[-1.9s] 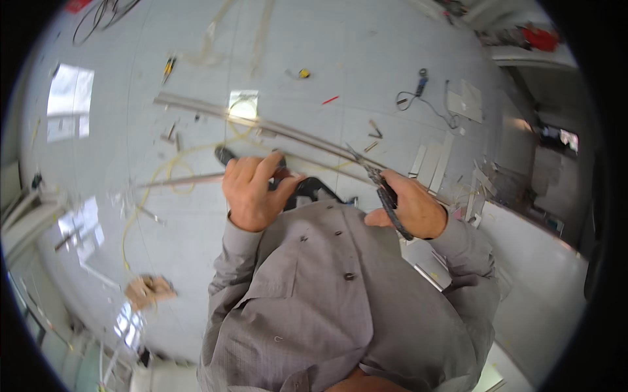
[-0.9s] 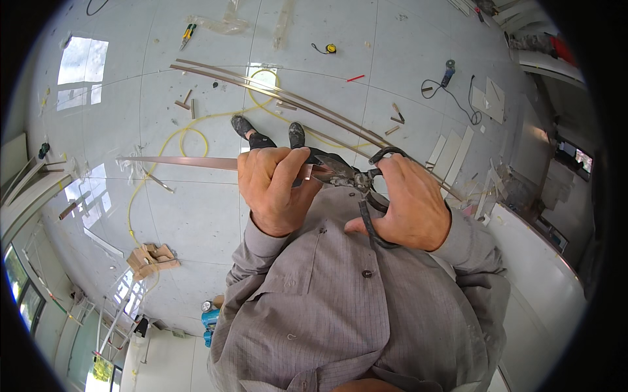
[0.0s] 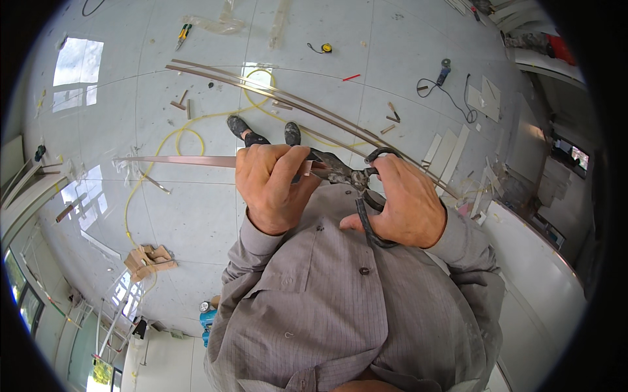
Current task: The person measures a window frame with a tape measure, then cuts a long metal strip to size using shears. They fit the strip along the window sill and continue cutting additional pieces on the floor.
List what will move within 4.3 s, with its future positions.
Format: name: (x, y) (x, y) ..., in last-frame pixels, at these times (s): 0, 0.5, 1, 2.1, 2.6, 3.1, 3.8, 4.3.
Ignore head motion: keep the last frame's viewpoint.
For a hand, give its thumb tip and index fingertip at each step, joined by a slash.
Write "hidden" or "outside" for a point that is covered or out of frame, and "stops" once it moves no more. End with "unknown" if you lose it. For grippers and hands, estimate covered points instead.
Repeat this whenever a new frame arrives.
long copper-colored metal strip: (199, 161) (200, 155) (198, 157) (199, 158) (197, 159) (196, 160) (188, 154) (114, 203)
black-handled metal shears: (358, 179) (359, 175) (360, 179) (362, 185) (362, 185) (364, 186) (373, 113) (239, 76)
left hand: (313, 168)/(307, 150) (312, 164)/(308, 144) (308, 169)/(308, 148) (307, 177)/(310, 155) (308, 175)/(310, 154) (314, 179)/(311, 158) (321, 150)/(313, 129) (318, 191)/(277, 149)
right hand: (349, 224)/(379, 171) (349, 218)/(379, 167) (348, 216)/(378, 169) (351, 220)/(381, 176) (353, 217)/(386, 180) (354, 215)/(394, 189) (350, 139)/(348, 124) (240, 125)/(221, 91)

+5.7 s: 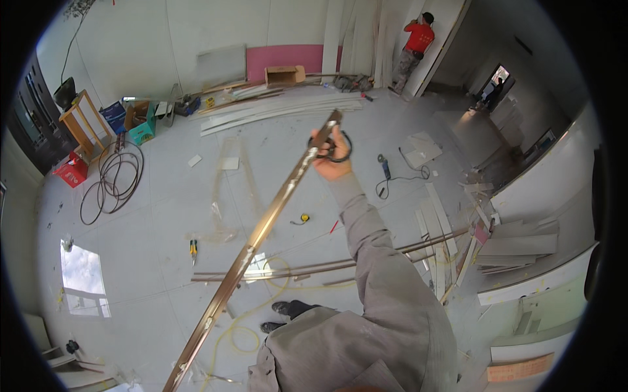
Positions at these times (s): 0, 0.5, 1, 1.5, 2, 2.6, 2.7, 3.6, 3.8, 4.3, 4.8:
long copper-colored metal strip: (235, 272) outside outside hidden hidden hidden hidden hidden hidden hidden hidden
black-handled metal shears: (335, 143) (178, 269) (147, 351) outside outside hidden hidden hidden hidden hidden hidden
right hand: (338, 126)/(317, 132) (173, 258)/(174, 269) (141, 351)/(146, 354) outside outside unknown

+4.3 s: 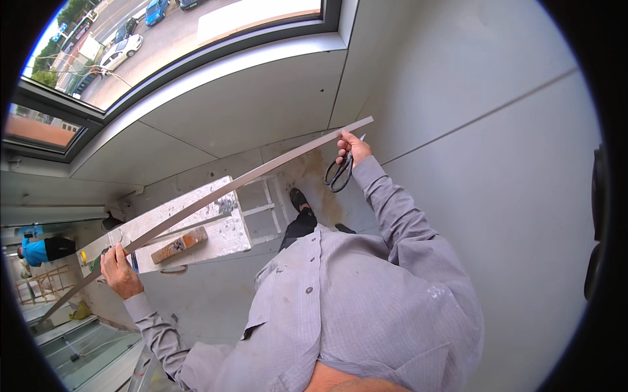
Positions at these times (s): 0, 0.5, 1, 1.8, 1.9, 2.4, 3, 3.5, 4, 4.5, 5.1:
long copper-colored metal strip: (182, 215) (178, 151) (162, 133) (161, 120) (161, 119) (159, 117) (161, 116) (161, 116) (199, 105) (207, 98) (211, 96)
black-handled metal shears: (344, 166) (343, 113) (354, 99) (346, 90) (346, 91) (340, 87) (339, 81) (336, 80) (327, 89) (314, 93) (314, 93)
left hand: (123, 257)/(117, 244) (121, 189)/(116, 176) (143, 145)/(139, 137) (157, 126)/(154, 118) (156, 126)/(153, 117) (150, 126)/(146, 120) (153, 124)/(150, 117) (151, 125)/(147, 117) (152, 131)/(140, 131) (162, 119)/(159, 130) (161, 117)/(163, 124)
right hand: (344, 128)/(343, 137) (338, 85)/(336, 92) (354, 75)/(349, 84) (347, 65)/(344, 76) (347, 65)/(343, 76) (340, 61)/(335, 70) (340, 53)/(336, 63) (336, 52)/(333, 62) (327, 62)/(326, 68) (315, 65)/(314, 75) (312, 64)/(310, 75)

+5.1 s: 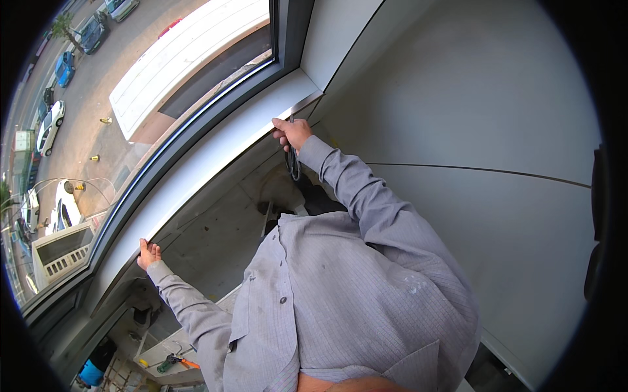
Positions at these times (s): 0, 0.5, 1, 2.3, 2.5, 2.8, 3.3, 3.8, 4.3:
long copper-colored metal strip: (180, 204) (179, 205) (177, 207) (180, 200) (180, 200) (186, 197) (187, 190) (160, 205) (149, 208)
black-handled metal shears: (292, 155) (315, 140) (319, 134) (314, 133) (315, 133) (317, 147) (300, 158) (294, 161) (256, 181)
left hand: (140, 237)/(145, 242) (139, 239)/(144, 243) (139, 238)/(145, 240) (159, 214)/(166, 219) (161, 213)/(168, 217) (181, 204)/(188, 209) (197, 181)/(205, 185) (140, 234)/(146, 233) (127, 239)/(134, 242)
right hand: (274, 119)/(277, 131) (297, 101)/(301, 114) (303, 98)/(305, 111) (303, 98)/(303, 110) (309, 94)/(307, 109) (304, 111)/(306, 124) (277, 126)/(283, 136) (264, 139)/(274, 149) (228, 174)/(244, 177)

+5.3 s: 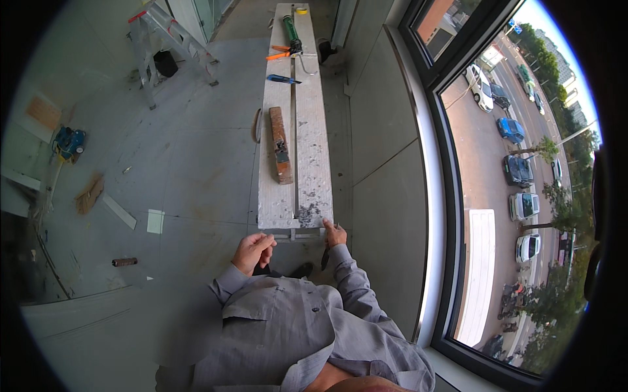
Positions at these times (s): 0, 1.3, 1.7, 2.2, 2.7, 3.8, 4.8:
black-handled metal shears: (326, 252) (289, 102) (307, 98) (382, 92) (394, 105) (361, 62) (197, 165)
left hand: (270, 237)/(272, 246) (254, 49)/(254, 55) (332, 30)/(329, 33) (389, 34)/(384, 37) (390, 34)/(387, 37) (389, 58)/(391, 59) (415, 173)/(431, 174)
right hand: (324, 220)/(326, 228) (308, 86)/(303, 91) (335, 93)/(330, 97) (403, 87)/(397, 90) (415, 103)/(409, 102) (381, 61)/(371, 63) (215, 180)/(212, 177)

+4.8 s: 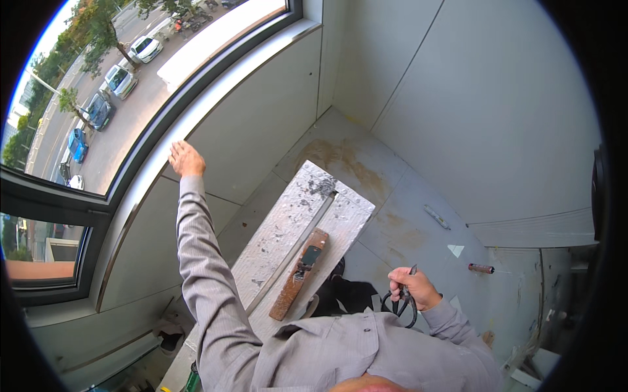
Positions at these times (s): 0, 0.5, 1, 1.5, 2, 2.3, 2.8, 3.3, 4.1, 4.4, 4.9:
black-handled metal shears: (403, 299) (450, 204) (461, 149) (452, 123) (446, 111) (445, 114) (451, 115) (453, 127) (360, 195) (384, 195) (344, 193)
left hand: (191, 153)/(178, 140) (268, 72)/(267, 57) (290, 44)/(297, 36) (303, 40)/(306, 31) (313, 44)/(306, 28) (312, 37)/(301, 21) (325, 30)/(299, 17) (379, 102)/(368, 103) (362, 242)/(339, 225) (362, 258)/(345, 237) (371, 288)/(344, 282)
right hand: (393, 274)/(394, 279) (439, 185)/(440, 190) (450, 136)/(450, 140) (440, 111)/(440, 115) (434, 99)/(434, 105) (433, 102)/(433, 108) (440, 102)/(439, 108) (442, 112)/(440, 117) (354, 206)/(361, 202) (356, 193)/(358, 188) (319, 191)/(324, 184)

